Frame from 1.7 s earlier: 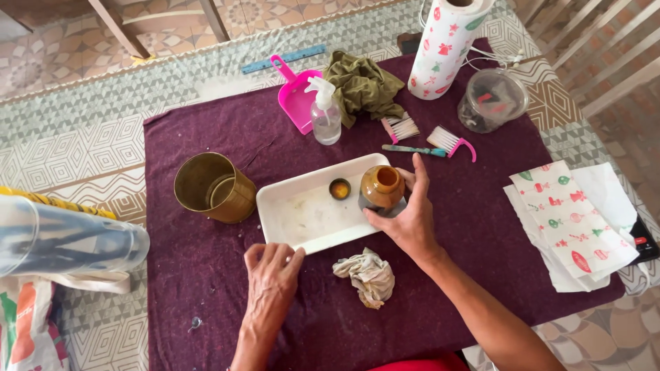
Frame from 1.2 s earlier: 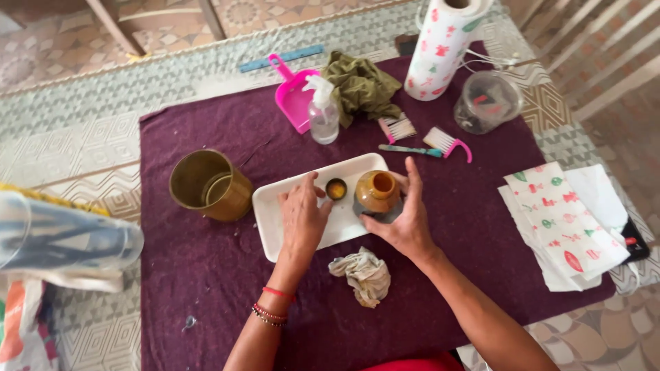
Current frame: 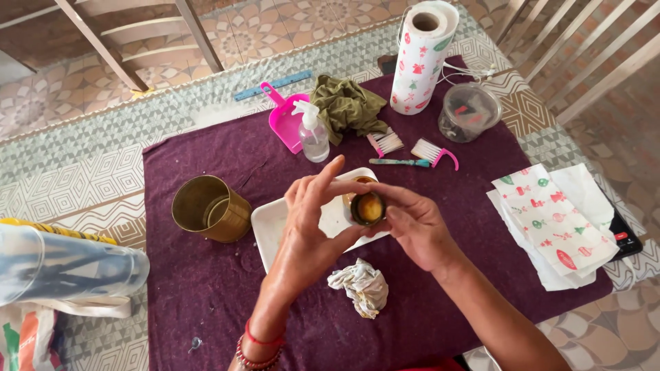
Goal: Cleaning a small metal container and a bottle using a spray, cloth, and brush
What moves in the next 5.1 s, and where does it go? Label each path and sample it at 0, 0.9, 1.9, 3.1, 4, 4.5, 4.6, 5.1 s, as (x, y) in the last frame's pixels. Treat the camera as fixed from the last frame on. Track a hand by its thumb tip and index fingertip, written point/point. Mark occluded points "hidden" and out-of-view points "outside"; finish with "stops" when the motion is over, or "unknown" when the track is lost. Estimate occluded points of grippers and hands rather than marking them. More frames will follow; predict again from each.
brown glass bottle: (360, 206) (354, 205) (359, 205) (358, 206) (347, 207) stops
black bottle cap: (369, 207) (357, 193) (364, 193) (364, 194) (366, 186) stops
left hand: (368, 228)/(340, 160) (365, 229)/(317, 172) (368, 223)/(318, 173) (368, 221)/(318, 176) stops
right hand: (387, 211)/(369, 185) (367, 196)/(344, 204) (375, 200)/(339, 179) (368, 192)/(369, 191) (354, 200)/(379, 178) (384, 189)/(359, 203) (380, 200)/(357, 188) (359, 200)/(375, 189)

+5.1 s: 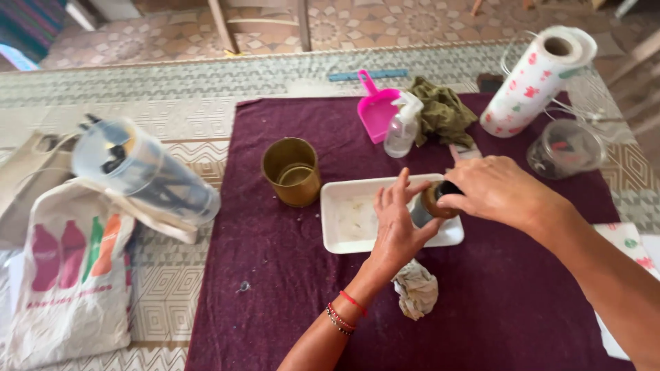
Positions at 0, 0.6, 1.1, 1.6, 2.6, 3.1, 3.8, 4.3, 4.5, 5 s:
brass metal container: (292, 172) (292, 172) (292, 172) (292, 172) (291, 175) (292, 174) (293, 174) (310, 160) (348, 176) (368, 203)
left hand: (443, 219)/(406, 171) (327, 141)/(286, 116) (335, 141)/(279, 114) (334, 131)/(280, 109) (272, 142)/(275, 137) (280, 144)/(278, 144) (286, 139)/(281, 137) (301, 127)/(288, 121) (339, 144)/(327, 139) (361, 171)/(353, 167)
right hand: (441, 201)/(458, 196) (384, 264)/(380, 237) (394, 290)/(387, 269) (418, 289)/(414, 266) (303, 178)/(305, 179) (300, 177)/(307, 180) (296, 176)/(307, 180) (326, 167)/(334, 173) (368, 184)/(374, 185) (382, 219)/(394, 222)

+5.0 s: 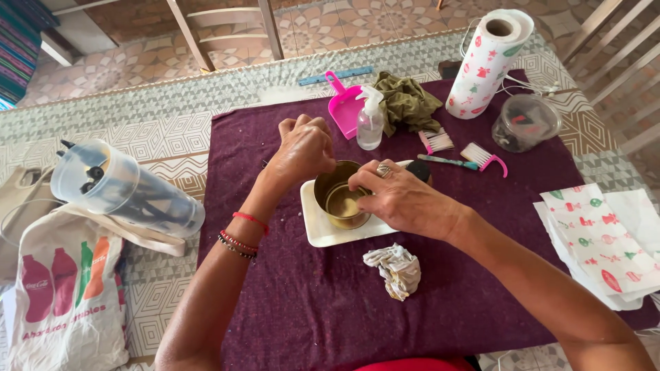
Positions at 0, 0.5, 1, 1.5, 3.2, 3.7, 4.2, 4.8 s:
stained white rag: (394, 270) (394, 270) (394, 270) (401, 262) (349, 268) (412, 251) (394, 248) (390, 260)
left hand: (335, 167)/(327, 163) (334, 169)/(329, 162) (334, 170)/(327, 164) (372, 276)/(365, 259) (353, 284)/(351, 269) (422, 302)/(415, 253) (391, 290)/(407, 264) (359, 327)/(380, 243)
right hand: (353, 206)/(365, 208) (356, 208)/(371, 209) (360, 202)/(369, 203) (411, 270)/(413, 259) (361, 311)/(347, 269) (418, 211)/(409, 238) (399, 266)/(401, 233) (410, 255)/(385, 227)

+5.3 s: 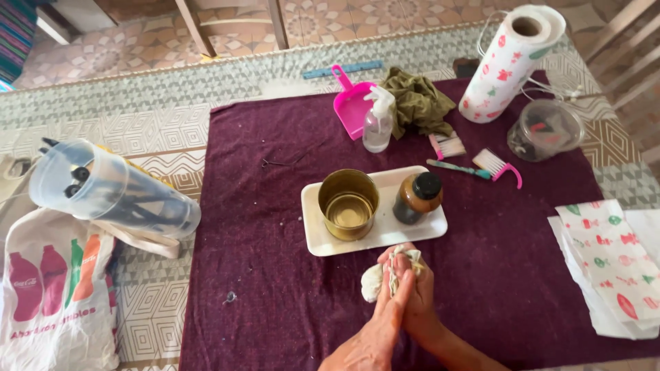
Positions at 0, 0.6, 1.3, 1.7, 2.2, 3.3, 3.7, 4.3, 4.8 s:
stained white rag: (390, 273) (322, 321) stops
tall clear plastic container: (113, 192) (113, 192) (228, 238) (275, 274) (265, 262) (273, 267) (271, 265) (253, 254) (239, 236)
bunch of blue-handled pliers: (121, 200) (121, 200) (221, 243) (274, 287) (285, 273) (298, 278) (295, 278) (368, 288) (394, 290)
left hand: (388, 295)/(401, 272) (166, 235)/(94, 245) (167, 249)/(180, 221) (229, 288)/(245, 255) (273, 285)/(263, 267) (281, 275)/(296, 272) (281, 271)/(294, 265) (257, 264)/(268, 248) (231, 260)/(247, 222)
right hand: (401, 258)/(383, 267) (183, 237)/(158, 211) (223, 243)/(221, 204) (298, 276)/(293, 246) (301, 303)/(304, 275) (312, 309)/(307, 276) (299, 294)/(295, 280) (393, 302)/(392, 292) (431, 302)/(423, 284)

